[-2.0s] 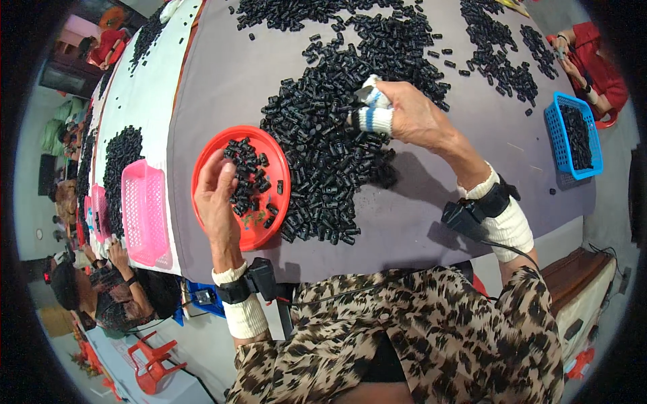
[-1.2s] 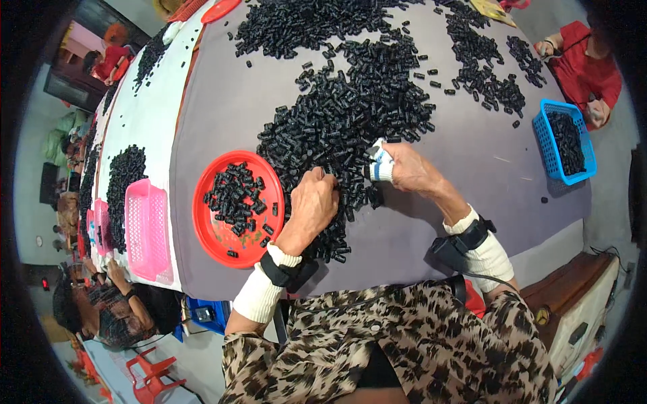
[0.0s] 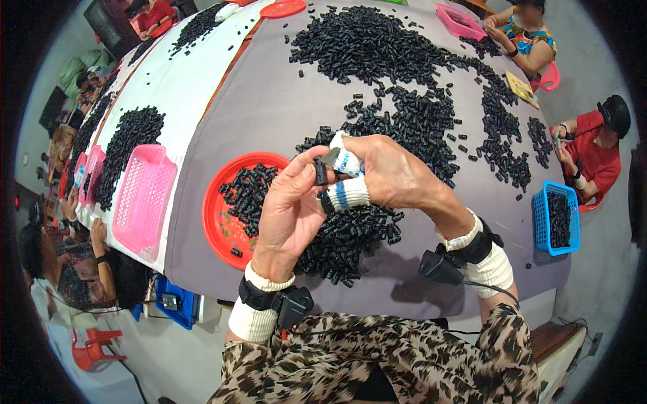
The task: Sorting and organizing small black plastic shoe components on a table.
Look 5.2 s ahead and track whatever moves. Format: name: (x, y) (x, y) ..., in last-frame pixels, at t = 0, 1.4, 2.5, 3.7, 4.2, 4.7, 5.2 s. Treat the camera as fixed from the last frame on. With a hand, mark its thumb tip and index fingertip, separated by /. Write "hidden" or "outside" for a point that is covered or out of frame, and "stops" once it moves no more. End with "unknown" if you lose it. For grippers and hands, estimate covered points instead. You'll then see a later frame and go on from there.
small trimming knife with wrapped handle: (339, 160) (380, 165) (381, 174) (376, 177) (375, 176) (372, 172) (370, 176)
small black plastic cylinder: (320, 173) (356, 172) (363, 181) (364, 189) (360, 187) stops
left hand: (303, 166)/(323, 146) (343, 163)/(353, 146) (351, 168)/(363, 155) (357, 170)/(368, 160) (352, 168)/(364, 157) (345, 169)/(359, 156) (347, 175)/(359, 157)
right hand: (327, 199)/(338, 175) (360, 187)/(365, 176) (367, 204)/(375, 186) (362, 207)/(367, 186) (362, 204)/(373, 187) stops

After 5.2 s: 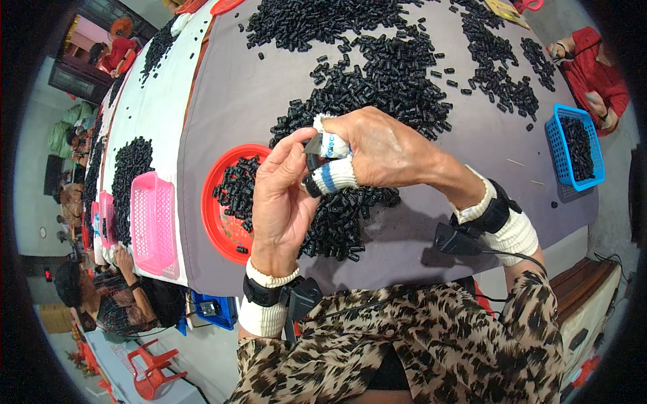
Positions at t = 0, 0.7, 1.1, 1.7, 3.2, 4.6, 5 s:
small trimming knife with wrapped handle: (323, 145) (326, 141) (328, 144) (332, 140) (336, 139) (345, 123) (374, 131)
left hand: (292, 154)/(307, 128) (296, 150)/(310, 128) (301, 145)/(312, 127) (300, 147)/(313, 130) (294, 148)/(307, 128) (238, 182)/(236, 171) (344, 187)/(336, 180)
right hand: (318, 179)/(336, 156) (322, 179)/(337, 157) (323, 178)/(337, 160) (323, 181)/(334, 157) (320, 181)/(335, 156) (343, 140)/(349, 137) (376, 147)/(382, 144)

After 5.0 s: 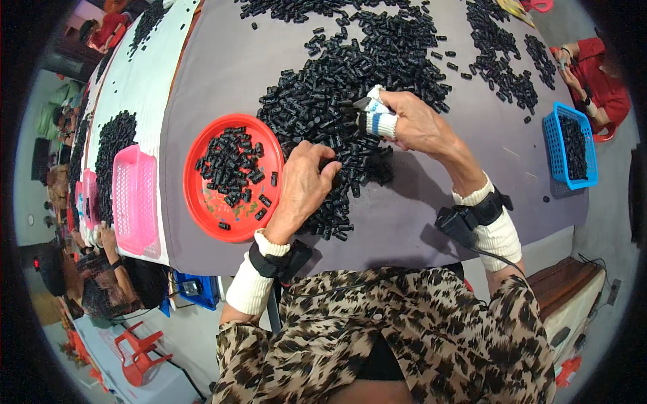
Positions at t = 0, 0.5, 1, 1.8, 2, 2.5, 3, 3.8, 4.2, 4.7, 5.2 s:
small trimming knife with wrapped handle: (370, 104) (381, 118) (321, 95) (320, 98) (324, 99) (322, 110) (319, 109) (315, 98) (303, 105) (294, 110) (295, 113)
small black plastic cylinder: hidden hidden (289, 121) (278, 118) (283, 116) (282, 117) (291, 119) (280, 117) (275, 120) (277, 125) (282, 130)
left hand: (334, 162)/(326, 155) (351, 151)/(345, 147) (283, 128)/(282, 112) (272, 129)/(265, 97) (269, 124)/(269, 96) (270, 120)/(274, 90) (280, 117)/(279, 94) (267, 121)/(274, 89) (253, 124)/(269, 91) (257, 123)/(273, 93) (261, 118)/(278, 96)
right hand: (371, 120)/(378, 118) (380, 134)/(380, 135) (308, 124)/(304, 102) (301, 131)/(296, 100) (303, 133)/(299, 99) (306, 132)/(298, 97) (308, 134)/(300, 105) (296, 129)/(308, 103) (287, 154)/(301, 117) (285, 158)/(294, 118) (282, 153)/(297, 119)

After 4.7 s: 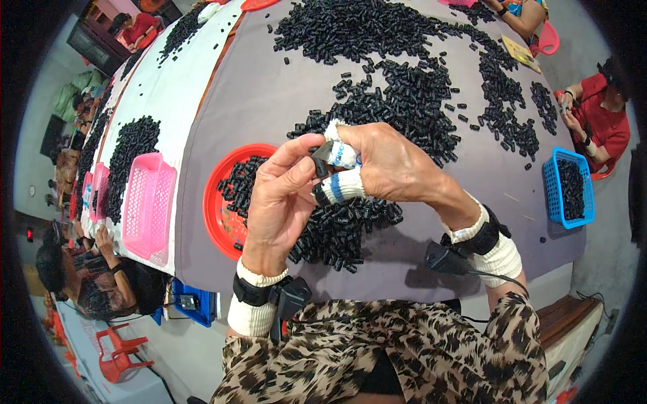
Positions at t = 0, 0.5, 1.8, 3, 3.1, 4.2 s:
small trimming knife with wrapped handle: (333, 154) (334, 157) (346, 156) stops
small black plastic cylinder: (319, 165) (322, 170) (331, 168) stops
left hand: (304, 161)/(318, 137) (307, 157)/(321, 140) (313, 156)/(329, 138) (320, 161)/(332, 141) stops
right hand: (323, 193)/(331, 160) (321, 189)/(333, 161) (335, 192)/(350, 167) (337, 190)/(355, 173) stops

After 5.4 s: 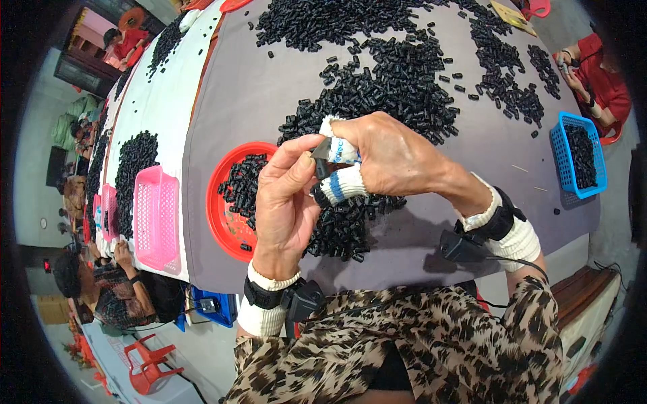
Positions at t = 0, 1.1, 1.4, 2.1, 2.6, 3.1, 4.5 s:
small trimming knife with wrapped handle: (332, 150) (333, 151) (332, 155) (337, 138) (336, 145) stops
small black plastic cylinder: (320, 168) (322, 170) (323, 173) (315, 156) (320, 163) stops

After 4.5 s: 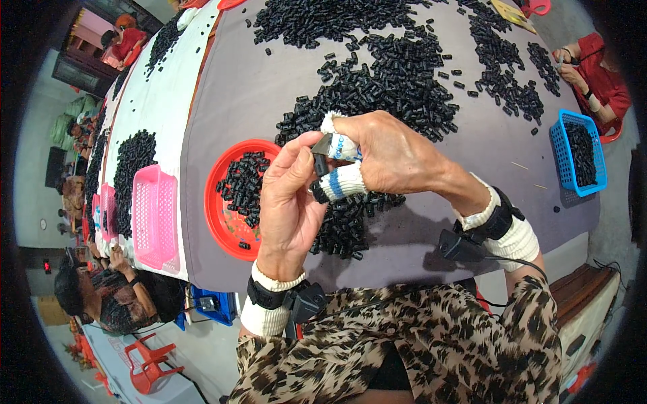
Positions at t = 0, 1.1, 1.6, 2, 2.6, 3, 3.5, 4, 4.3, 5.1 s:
small trimming knife with wrapped handle: (333, 145) (333, 140) (333, 140) (332, 145) (321, 152) (318, 154) (314, 157) (316, 155) (320, 146) (401, 119)
small black plastic cylinder: (320, 164) (313, 161) (315, 166) (316, 164) (311, 171) (305, 174) (301, 178) (301, 173) (301, 167) hidden
left hand: (297, 155)/(313, 132) (286, 156)/(306, 135) (304, 155)/(312, 136) (291, 154)/(307, 133) (292, 158)/(303, 139) (287, 159)/(298, 142) (283, 161)/(293, 145) (284, 159)/(294, 142) (277, 158)/(293, 139) (297, 174)/(298, 165)
right hand: (325, 184)/(341, 158) (324, 182)/(332, 157) (321, 181)/(333, 153) (321, 185)/(334, 158) (309, 191)/(334, 156) (309, 193)/(318, 156) (305, 192)/(322, 165) (304, 194)/(315, 163) (305, 192)/(323, 163) (407, 137)/(408, 137)

